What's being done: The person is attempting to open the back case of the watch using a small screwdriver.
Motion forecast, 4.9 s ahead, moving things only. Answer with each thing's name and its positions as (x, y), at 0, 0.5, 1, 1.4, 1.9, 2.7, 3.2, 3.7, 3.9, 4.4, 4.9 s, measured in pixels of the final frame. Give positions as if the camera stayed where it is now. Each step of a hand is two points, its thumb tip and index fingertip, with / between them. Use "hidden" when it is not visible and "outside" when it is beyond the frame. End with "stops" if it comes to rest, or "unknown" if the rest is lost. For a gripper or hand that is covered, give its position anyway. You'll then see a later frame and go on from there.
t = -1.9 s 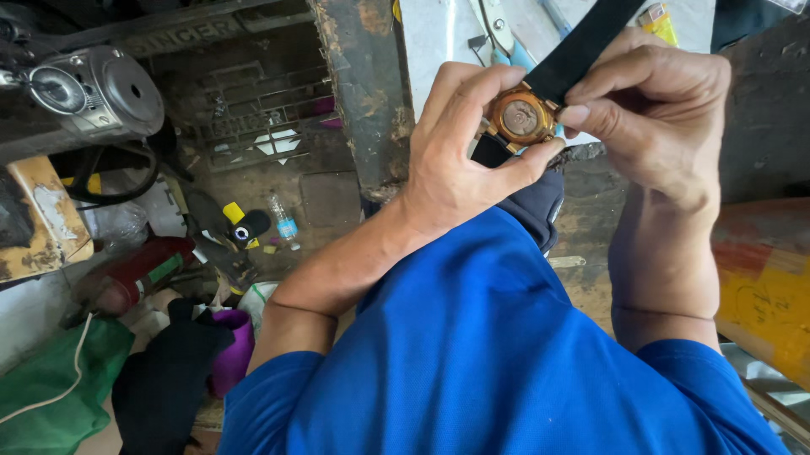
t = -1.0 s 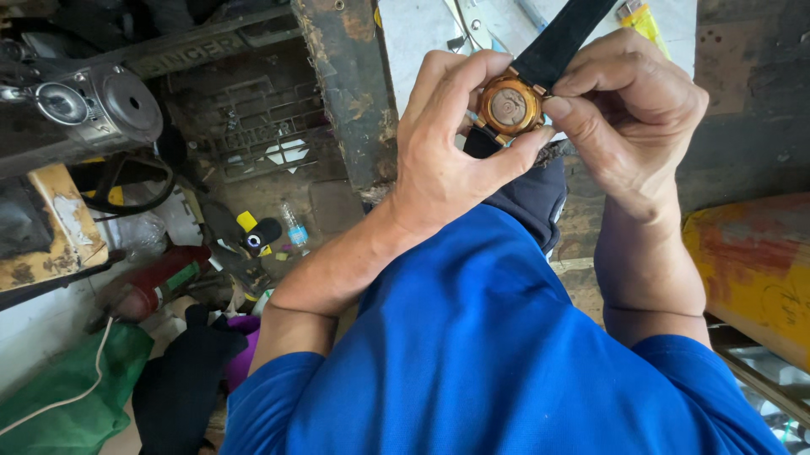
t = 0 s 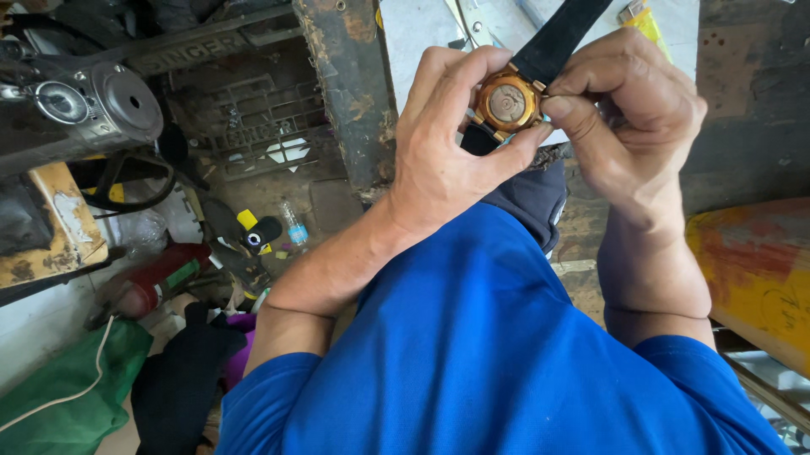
gold watch with black strap: (508, 104) (509, 105) (511, 105) (510, 100) (506, 100) (505, 98) (507, 101) (512, 96) (515, 95) (513, 88) (500, 85)
left hand: (541, 128)/(510, 68) (545, 125)/(513, 71) (545, 130)/(515, 70) (537, 125)/(508, 61) (542, 133)/(509, 71) (537, 123)/(504, 64) (535, 122)/(507, 62) (541, 115)/(513, 58) (549, 116)/(518, 54) (534, 102)/(512, 46) (520, 99)/(496, 45)
right hand: (546, 96)/(563, 102) (547, 106)/(565, 103) (559, 104)/(573, 100) (558, 91)/(564, 101) (546, 92)/(558, 97) (548, 91)/(559, 101) (551, 97)/(560, 101) (554, 92)/(569, 90) (559, 89)/(578, 81) (562, 78)/(571, 79) (545, 77)/(554, 78)

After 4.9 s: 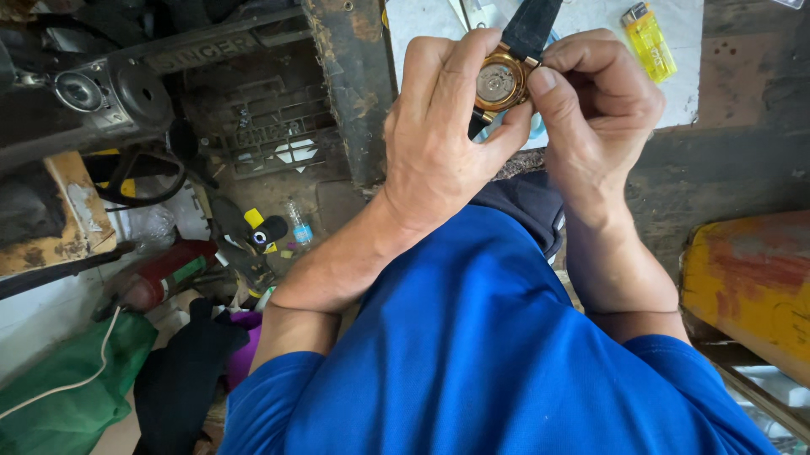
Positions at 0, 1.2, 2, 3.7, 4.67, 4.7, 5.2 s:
gold watch with black strap: (497, 82) (477, 83) (480, 82) (377, 54) (405, 60) (406, 60) (415, 63)
long screwdriver with green handle: hidden hidden hidden (460, 5) (575, 132) stops
left hand: (517, 97)/(493, 42) (497, 99)/(469, 47) (498, 93)/(468, 43) (400, 68)/(372, 33) (462, 76)/(408, 28) (464, 76)/(410, 25) (470, 73)/(421, 43)
right hand: (541, 75)/(551, 76) (516, 74)/(529, 74) (520, 67)/(531, 78) outside/(498, 37) (635, 199)/(631, 194) (635, 199)/(633, 194) (630, 194)/(626, 185)

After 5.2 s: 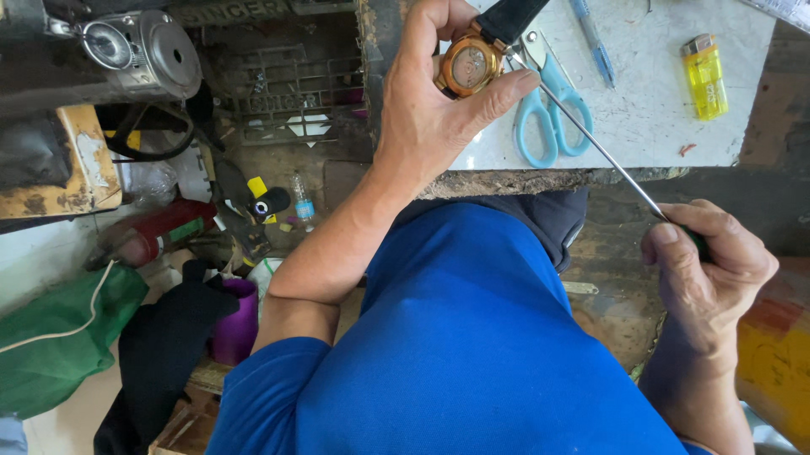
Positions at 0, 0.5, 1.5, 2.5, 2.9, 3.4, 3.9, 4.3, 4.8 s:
long screwdriver with green handle: (610, 161) (609, 165) (623, 171) (621, 166) (617, 169) (613, 169) (611, 166) stops
left hand: (528, 88)/(478, 46) (524, 90)/(474, 45) (540, 111)/(483, 48) (541, 105)/(487, 58) (506, 62)/(490, 50) (510, 65)/(488, 50) (509, 73)/(488, 55) (508, 76)/(481, 56) (499, 62)/(479, 50)
right hand: (659, 231)/(655, 221) (658, 235)/(654, 226) (684, 250)/(680, 240) (674, 242)/(665, 234) (668, 248)/(661, 237) (657, 246)/(660, 227) (649, 243)/(660, 223) (650, 234)/(653, 219) (651, 230)/(653, 220)

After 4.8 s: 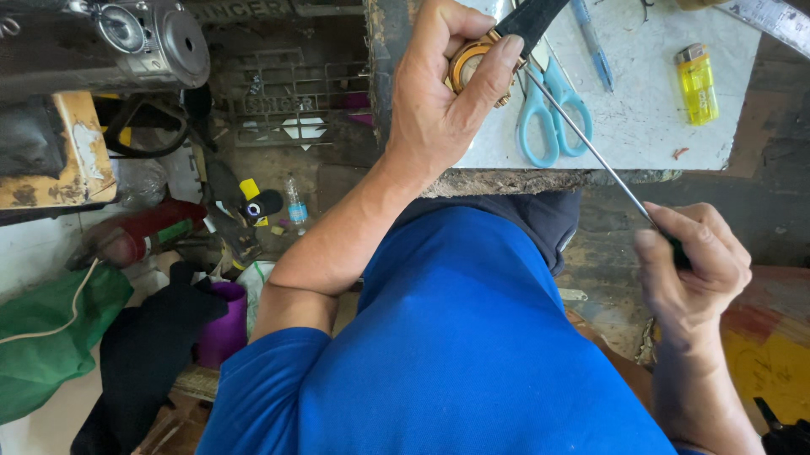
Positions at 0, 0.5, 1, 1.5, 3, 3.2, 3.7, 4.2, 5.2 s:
gold watch with black strap: (478, 68) (479, 60) (478, 40) (477, 39) (480, 42) (480, 41) (478, 42) (475, 44) (469, 44)
long screwdriver with green handle: (605, 164) (609, 158) (594, 144) (585, 144) (610, 156) (601, 154) (607, 153) (611, 157) (611, 158)
left hand: (513, 58)/(492, 48) (510, 52)/(489, 41) (507, 29)/(492, 10) (506, 23)/(484, 21) (508, 32)/(493, 13) (510, 32)/(494, 14) (507, 30)/(489, 18) stops
right hand: (647, 230)/(649, 220) (646, 232)/(662, 222) (622, 213)/(631, 203) (621, 203)/(632, 192) (675, 213)/(674, 207) (671, 207)/(655, 209) (670, 216)/(659, 222) (670, 218)/(669, 213) (667, 234)/(679, 240)

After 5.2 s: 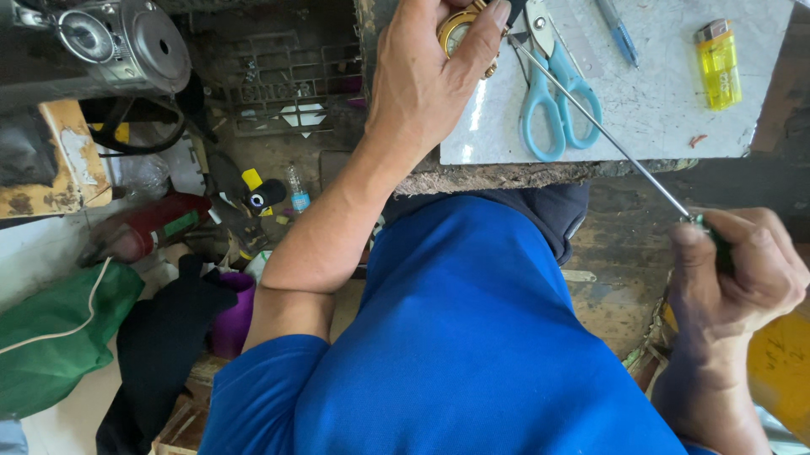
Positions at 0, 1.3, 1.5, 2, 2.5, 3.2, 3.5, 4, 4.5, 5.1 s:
left hand: (500, 24)/(484, 9) (498, 23)/(483, 13) (499, 23)/(483, 13) (501, 25)/(483, 14) (503, 22)/(491, 8) (503, 22)/(481, 16) (506, 23)/(493, 5) (505, 19)/outside (507, 17)/outside (513, 17)/outside
right hand: (681, 232)/(694, 237) (708, 231)/(694, 228) (678, 232)/(713, 232) (697, 231)/(693, 233) (661, 238)/(720, 231) (655, 235)/(713, 235) (705, 224)/(696, 224) (694, 226)/(691, 208) (666, 228)/(719, 230) (687, 225)/(718, 231)

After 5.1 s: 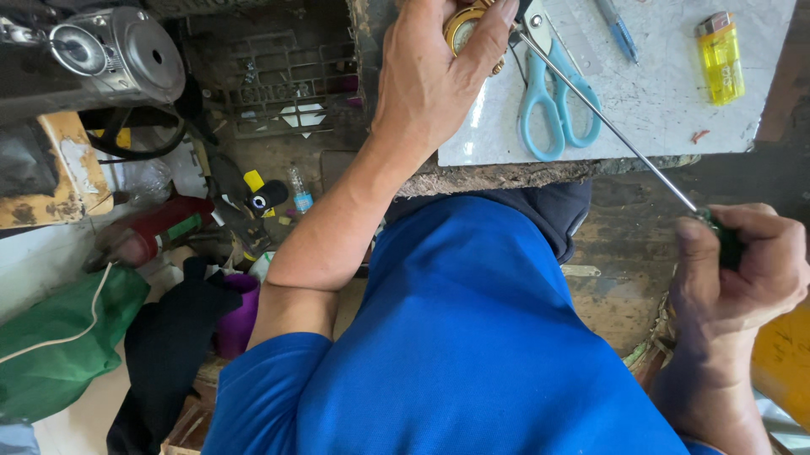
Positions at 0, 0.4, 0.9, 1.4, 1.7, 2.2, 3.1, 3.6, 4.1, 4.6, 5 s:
long screwdriver with green handle: (629, 145) (624, 145) (627, 142) (630, 134) (627, 133) stops
left hand: (507, 19)/outside (505, 18)/outside (505, 21)/outside (516, 75)/(488, 18) (505, 73)/(488, 21) (509, 72)/(493, 12) (510, 74)/(494, 14) (509, 72)/(490, 12) (507, 69)/(488, 17) (509, 70)/(491, 15) (511, 70)/(492, 11)
right hand: (689, 223)/(721, 229) (671, 226)/(717, 228) (698, 219)/(698, 219) (697, 214)/(712, 213) (672, 220)/(718, 209) (674, 210)/(693, 215) (695, 209)/(695, 189) (670, 206)/(702, 204) (688, 202)/(695, 205) (689, 207)/(704, 199) (667, 211)/(716, 203)

